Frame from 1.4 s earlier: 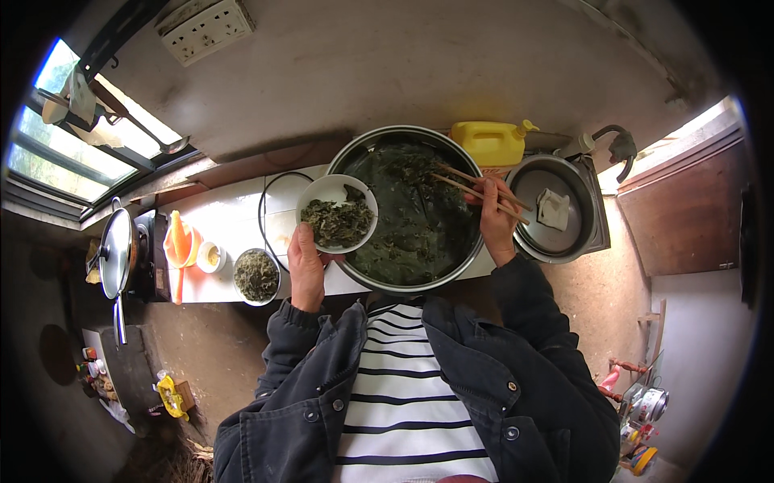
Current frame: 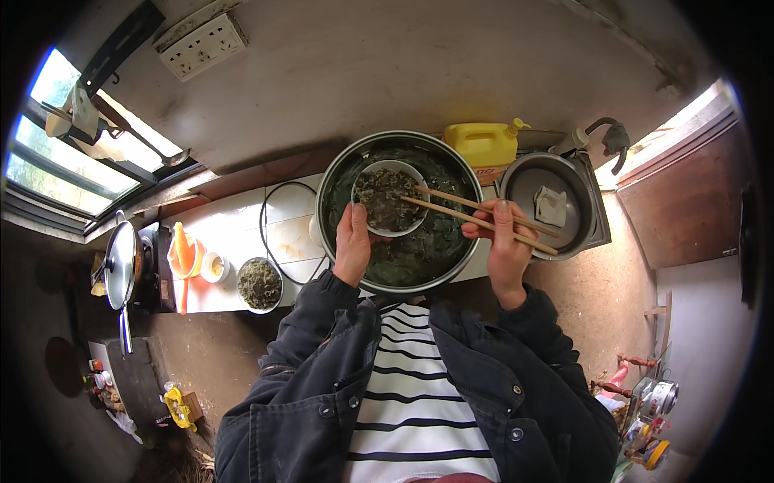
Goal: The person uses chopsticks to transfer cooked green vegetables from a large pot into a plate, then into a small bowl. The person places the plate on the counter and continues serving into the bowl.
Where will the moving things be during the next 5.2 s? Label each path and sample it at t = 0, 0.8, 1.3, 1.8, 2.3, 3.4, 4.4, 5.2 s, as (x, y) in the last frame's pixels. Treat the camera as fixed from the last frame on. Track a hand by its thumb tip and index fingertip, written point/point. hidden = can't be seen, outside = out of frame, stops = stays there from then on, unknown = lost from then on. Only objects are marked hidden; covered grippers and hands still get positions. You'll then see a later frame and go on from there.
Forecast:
white bowl of cooked greens: (389, 198) (386, 206) (377, 206) (366, 202) (351, 201) (345, 212) (360, 217) (351, 217)
pair of wooden chopsticks: (481, 217) (479, 229) (493, 220) (472, 230) (501, 203) (503, 198) (504, 202) (505, 212)
left hand: (356, 204)/(375, 200) (349, 213)/(372, 211) (338, 213)/(370, 209) (331, 213)/(355, 204) (316, 214)/(339, 205) (311, 223)/(334, 215) (324, 229)/(347, 220) (316, 226)/(340, 220)
right hand: (505, 203)/(484, 207) (488, 218)/(474, 216) (515, 213)/(497, 211) (488, 230)/(478, 226) (522, 195)/(508, 192) (524, 189)/(511, 190) (529, 195)/(513, 191) (517, 200)/(505, 204)

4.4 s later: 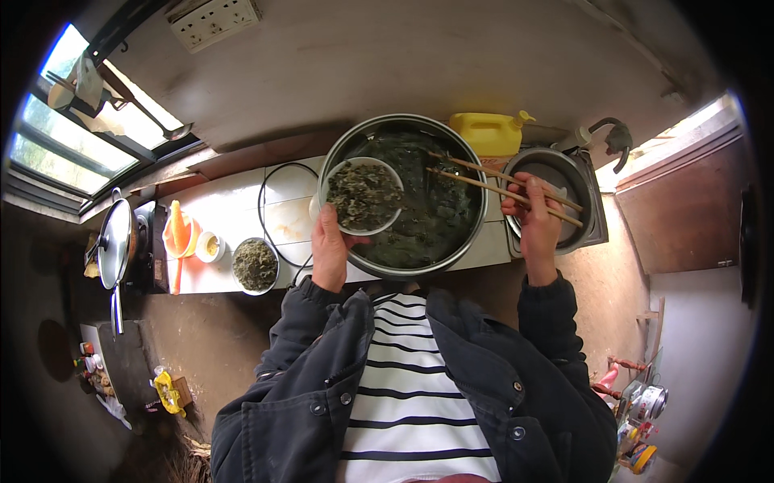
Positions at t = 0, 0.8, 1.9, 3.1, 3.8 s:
white bowl of cooked greens: (363, 196) (354, 195) (358, 196) (324, 202) (336, 209)
pair of wooden chopsticks: (508, 187) (506, 200) (482, 198) (463, 205) (450, 215)
left hand: (326, 205)/(349, 199) (317, 202)/(342, 198) (321, 205)/(346, 199) (288, 215)/(312, 209) (297, 222)/(325, 211)
right hand: (532, 181)/(516, 177) (519, 189)/(507, 192) (523, 190)/(500, 186) (501, 186)/(483, 192) (472, 211)/(456, 205)

